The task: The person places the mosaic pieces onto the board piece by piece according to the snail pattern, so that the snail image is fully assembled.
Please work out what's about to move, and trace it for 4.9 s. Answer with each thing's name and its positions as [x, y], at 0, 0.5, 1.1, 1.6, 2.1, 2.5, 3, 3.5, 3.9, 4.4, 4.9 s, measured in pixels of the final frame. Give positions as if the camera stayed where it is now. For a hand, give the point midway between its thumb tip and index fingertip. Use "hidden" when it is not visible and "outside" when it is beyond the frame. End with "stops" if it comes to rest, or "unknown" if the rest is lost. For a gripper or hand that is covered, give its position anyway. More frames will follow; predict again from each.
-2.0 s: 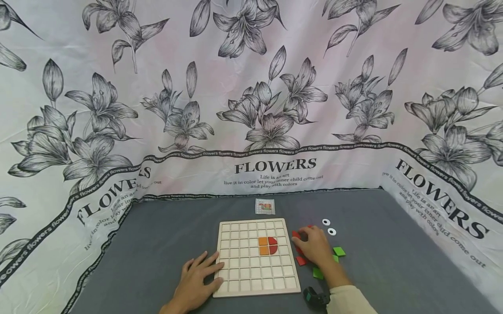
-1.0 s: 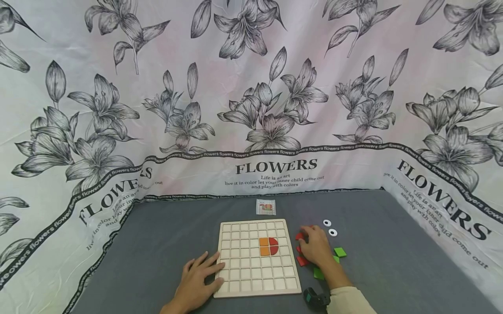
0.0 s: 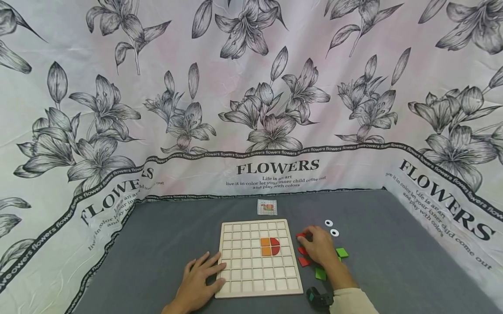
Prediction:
red quarter-circle tile: [301, 235] [292, 227] [266, 229] [256, 238] [256, 242] stops
right hand: [304, 234] [293, 226] [268, 228] [259, 236] [258, 240] [259, 239] [267, 223] [297, 221] [318, 229] [324, 247] [324, 250]

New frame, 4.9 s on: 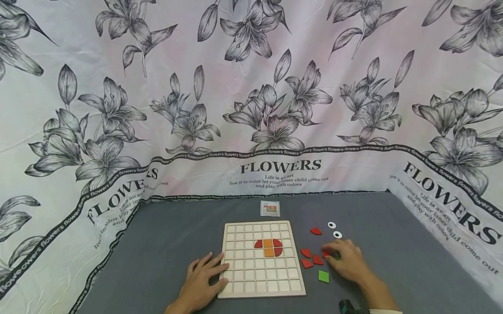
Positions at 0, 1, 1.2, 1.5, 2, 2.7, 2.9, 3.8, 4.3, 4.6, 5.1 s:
red quarter-circle tile: [325, 255] [324, 256] [323, 255] [322, 248] [307, 234] [271, 233] [266, 233] [260, 249] stops
right hand: [327, 252] [324, 251] [325, 254] [323, 249] [308, 236] [272, 234] [267, 234] [263, 249] [266, 250] [265, 250] [273, 238]

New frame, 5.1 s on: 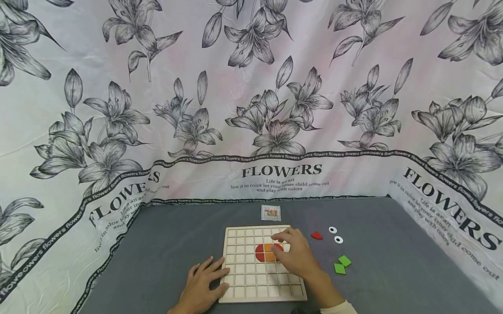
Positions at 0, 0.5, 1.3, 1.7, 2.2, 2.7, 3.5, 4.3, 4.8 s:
red quarter-circle tile: [317, 266] [317, 266] [316, 265] [315, 264] [311, 252] [288, 257] [282, 265] stops
right hand: [275, 242] [306, 242] [316, 264] [316, 263] [311, 251] [290, 256] [283, 264] stops

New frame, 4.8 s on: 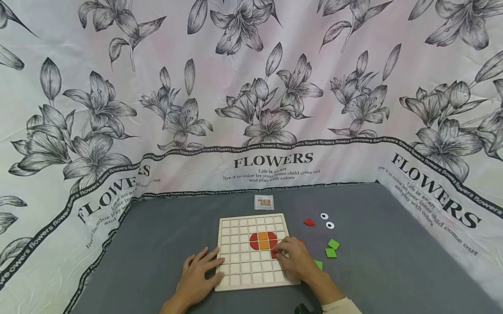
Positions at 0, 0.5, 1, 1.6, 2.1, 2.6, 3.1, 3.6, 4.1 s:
green square tile: [318, 264] [318, 264] [318, 264] [318, 264] [317, 265] [316, 256] [296, 240] [274, 238] [266, 248]
right hand: [278, 250] [280, 250] [295, 234] [317, 248] [320, 265] [317, 257] [298, 242] [276, 238] [270, 247]

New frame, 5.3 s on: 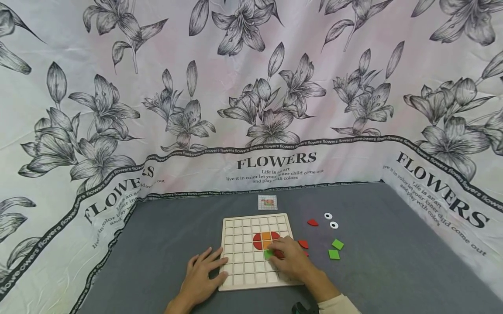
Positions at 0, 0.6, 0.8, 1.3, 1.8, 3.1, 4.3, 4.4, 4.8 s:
green square tile: [334, 255] [334, 255] [334, 255] [334, 255] [333, 255] [327, 238] [270, 237] [266, 239] [262, 247]
right hand: [273, 252] [280, 239] [291, 236] [325, 236] [334, 244] [327, 239] [273, 237] [269, 239] [265, 247]

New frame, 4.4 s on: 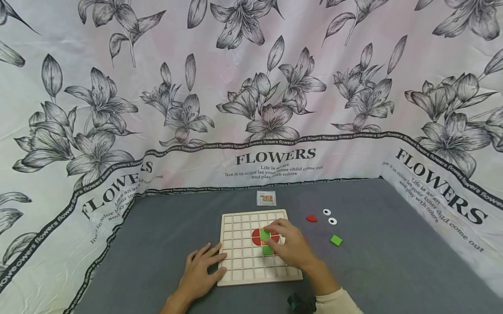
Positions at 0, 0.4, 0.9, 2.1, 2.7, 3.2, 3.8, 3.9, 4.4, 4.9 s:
green square tile: [265, 235] [261, 242] [258, 249] stops
right hand: [268, 235] [263, 243] [261, 247] [262, 242] [293, 235] [301, 245] stops

